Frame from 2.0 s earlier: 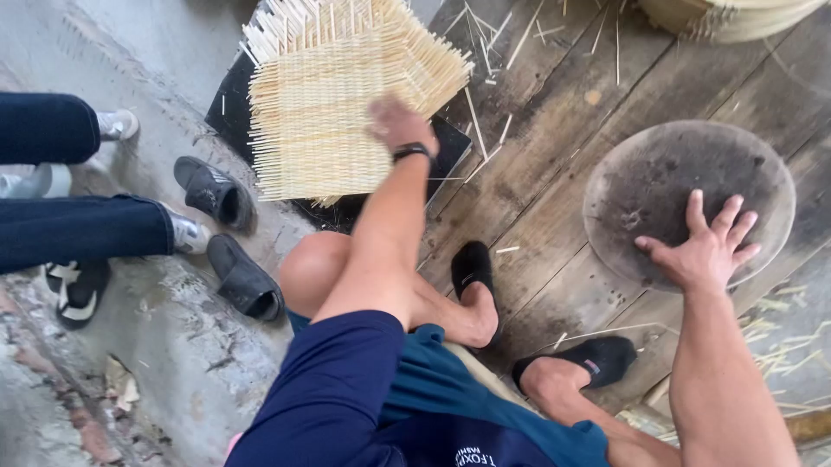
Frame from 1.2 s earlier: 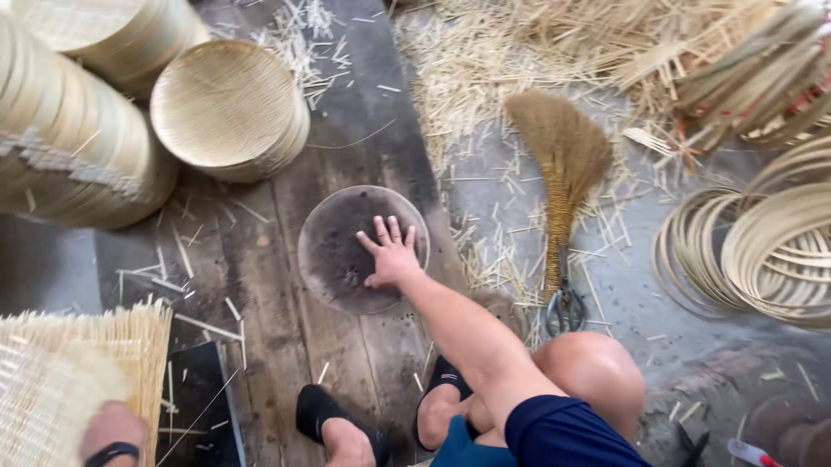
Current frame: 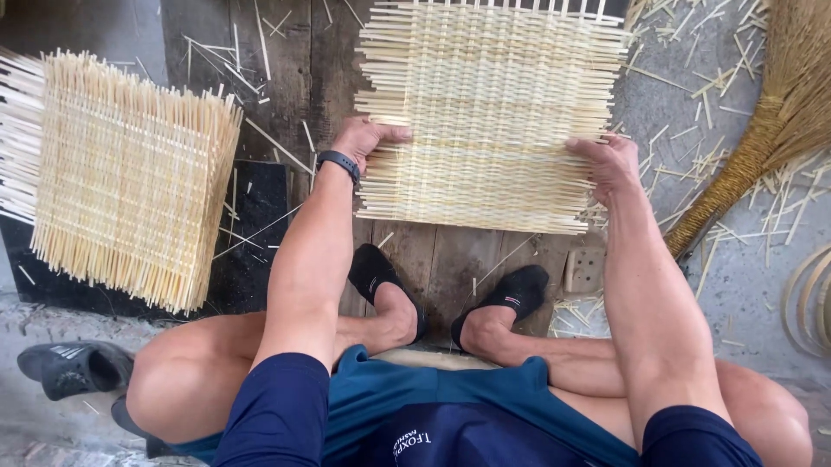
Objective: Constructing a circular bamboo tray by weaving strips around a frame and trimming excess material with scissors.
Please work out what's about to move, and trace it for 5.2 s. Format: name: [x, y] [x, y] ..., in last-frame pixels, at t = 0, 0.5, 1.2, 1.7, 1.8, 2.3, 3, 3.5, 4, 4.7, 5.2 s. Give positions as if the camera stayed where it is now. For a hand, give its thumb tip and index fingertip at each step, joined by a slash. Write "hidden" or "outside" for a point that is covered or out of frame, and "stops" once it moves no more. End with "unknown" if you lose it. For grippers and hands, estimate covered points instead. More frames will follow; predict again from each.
woven bamboo mat: [491, 114] [478, 125] [484, 124] [507, 96] [508, 91] [510, 93] [501, 152] [513, 211] stops
bamboo hoop: hidden hidden hidden hidden hidden hidden hidden [720, 241] [646, 286] [606, 81] [521, 99]
pile of bamboo hoops: [812, 301] [812, 301] [812, 301] outside outside outside outside stops
left hand: [409, 138]/[402, 129] [401, 144]/[391, 135] [471, 229]/[500, 166] [492, 210]/[524, 144] [490, 211]/[522, 144] [488, 218]/[517, 148] [484, 248]/[508, 177] [624, 145]/[641, 129] [557, 97]/[537, 186] [406, 39]/[443, 66] [372, 100]/[397, 126]
right hand: [569, 144]/[573, 132] [554, 151]/[557, 143] [640, 163]/[650, 166] [821, 278]/outside [816, 284]/outside [737, 273]/[760, 274] unknown

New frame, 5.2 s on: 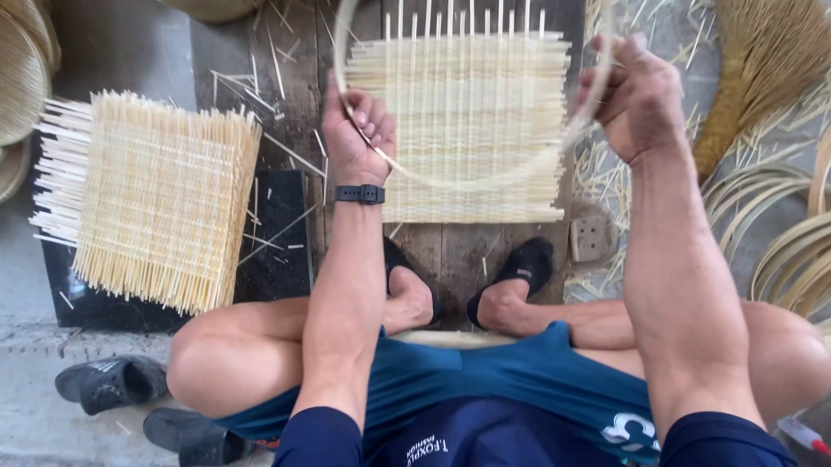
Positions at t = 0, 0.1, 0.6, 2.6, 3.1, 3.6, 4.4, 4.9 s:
woven bamboo mat: [461, 127] [461, 127] [461, 127] [442, 47] [450, 67] [439, 46] [452, 114] [446, 127]
bamboo hoop: [473, 65] [456, 63] [452, 117] hidden hidden [444, 92] [452, 129] [449, 130]
left hand: [336, 80]/[362, 102] [342, 100]/[364, 93] [369, 123]/[368, 111] unknown
right hand: [616, 39]/[593, 54] [577, 64]/[572, 55] [531, 111]/[537, 99] [427, 191]/[431, 128] [432, 179]/[428, 133] [466, 52]/[463, 30] [505, 46]/[501, 63] [384, 79]/[414, 86]

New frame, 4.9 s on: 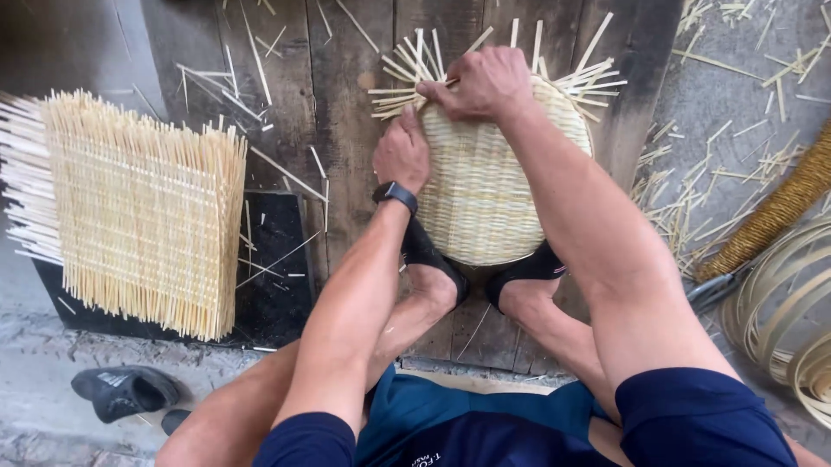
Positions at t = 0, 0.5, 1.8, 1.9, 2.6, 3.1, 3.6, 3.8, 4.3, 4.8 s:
woven bamboo mat: [493, 175] [502, 165] [518, 155] [500, 158] [499, 145] [500, 141] [507, 145] [517, 153] [522, 160] [526, 158]
round wooden mold: hidden hidden [529, 153] [512, 157] [504, 145] [508, 137] [508, 143] [520, 151] [528, 160] [533, 160]
large metal scissors: [717, 288] [717, 288] hidden hidden [693, 281] [644, 185] [648, 203] [621, 159] [633, 156] [640, 154]
left hand: [409, 108]/[416, 122] [383, 107]/[383, 114] [419, 118]/[437, 115] [395, 125]/[409, 128] [545, 144]/[479, 100] [544, 152]/[472, 95] [541, 171]/[497, 91] [548, 176]/[502, 101] [547, 195]/[527, 106] [527, 210]/[561, 114]
right hand: [419, 93]/[458, 94] [666, 102]/[677, 73] [663, 166]/[635, 152] [655, 185]/[641, 173] [651, 288]/[661, 275] [585, 188]/[583, 196] [619, 210]/[647, 205] [608, 176]/[641, 173] [634, 167]/[651, 165] [637, 170]/[654, 166]

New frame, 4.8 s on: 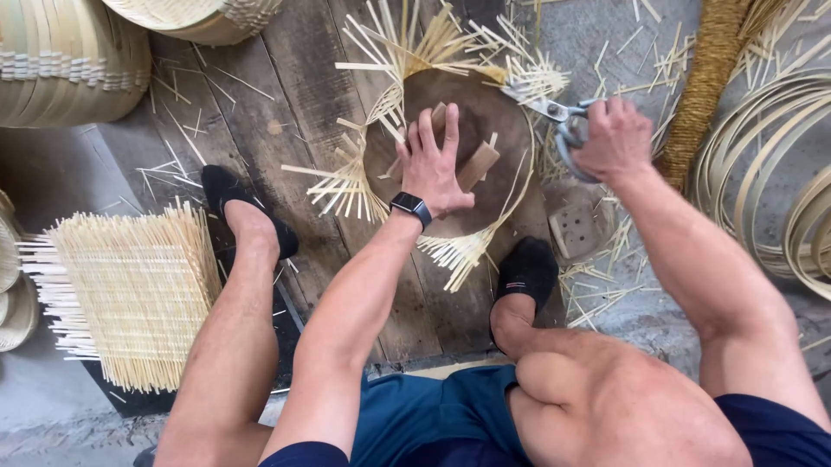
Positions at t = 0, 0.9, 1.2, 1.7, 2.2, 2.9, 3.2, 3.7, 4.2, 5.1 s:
woven bamboo mat: [444, 153] [451, 156] [450, 155] [453, 160] [447, 163] [447, 174] [445, 173] [443, 175] [439, 173] [440, 165]
round wooden mold: [449, 153] [456, 156] [452, 155] [455, 160] [449, 163] [450, 175] [448, 175] [446, 176] [440, 174] [440, 165]
large metal scissors: [556, 113] [558, 107] [558, 103] [567, 126] [547, 115] [528, 108] [504, 100] [503, 101] [503, 102] [507, 96]
left hand: [469, 200]/[450, 104] [501, 195]/[492, 180] [483, 206]/[480, 194] [482, 211]/[480, 203] [479, 169]/[427, 150] [491, 187]/[429, 142] [489, 197]/[434, 141] [474, 217]/[449, 146] [457, 215]/[461, 154] [443, 225]/[472, 181]
right hand: [580, 128]/[598, 118] [577, 117]/[600, 110] [574, 117]/[602, 111] [570, 140]/[613, 110] [562, 123]/[589, 116] [555, 114]/[577, 100] [534, 114]/[560, 83] [535, 113]/[555, 82] [543, 114]/[558, 92] [540, 110]/[563, 88]

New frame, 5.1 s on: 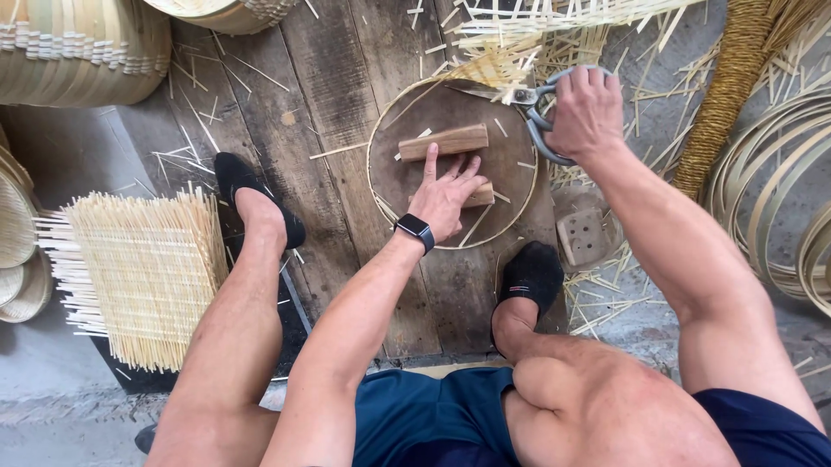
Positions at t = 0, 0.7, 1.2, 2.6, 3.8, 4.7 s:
woven bamboo mat: [452, 163] [452, 168] [449, 168] [458, 168] [470, 171] [450, 165]
round wooden mold: [452, 163] [452, 168] [449, 168] [457, 168] [470, 170] [451, 164]
large metal scissors: [522, 96] [550, 116] [548, 112] [647, 96] stops
left hand: [453, 224]/[483, 180] [471, 214]/[462, 179] [499, 174]/[424, 143] [496, 89]/[488, 85] [410, 216]/[409, 216] [421, 227]/[402, 202]
right hand: [555, 110]/[579, 88] [582, 123]/[602, 114] [573, 125]/[597, 117] [538, 155]/[546, 155] [544, 193]/[550, 190] [521, 191]/[558, 159]

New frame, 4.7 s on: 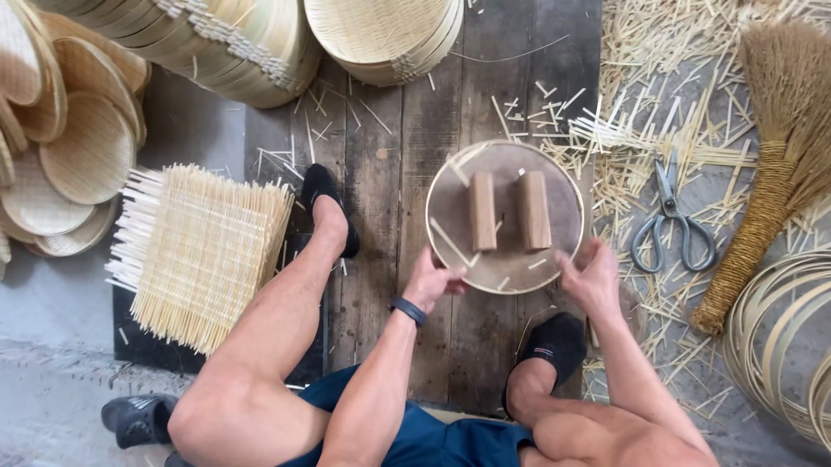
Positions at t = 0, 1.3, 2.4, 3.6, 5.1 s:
woven bamboo mat: [504, 218] [402, 126] [502, 173] [375, 28] hidden
round wooden mold: [504, 218] [537, 237] [494, 209] stops
bamboo hoop: [504, 218] [404, 125] [503, 173] hidden hidden
woven bamboo mat: [204, 253] [204, 253] [204, 253] [204, 253] [178, 239]
left hand: [463, 264]/[449, 240] [324, 99]/[332, 102] [498, 263]/[515, 240] [344, 115]/[333, 71] [221, 283]/[217, 270]
right hand: [552, 258]/[586, 242] [556, 265]/[547, 255] [547, 280]/[530, 285] [558, 275]/[542, 282] [526, 293]/[517, 295]

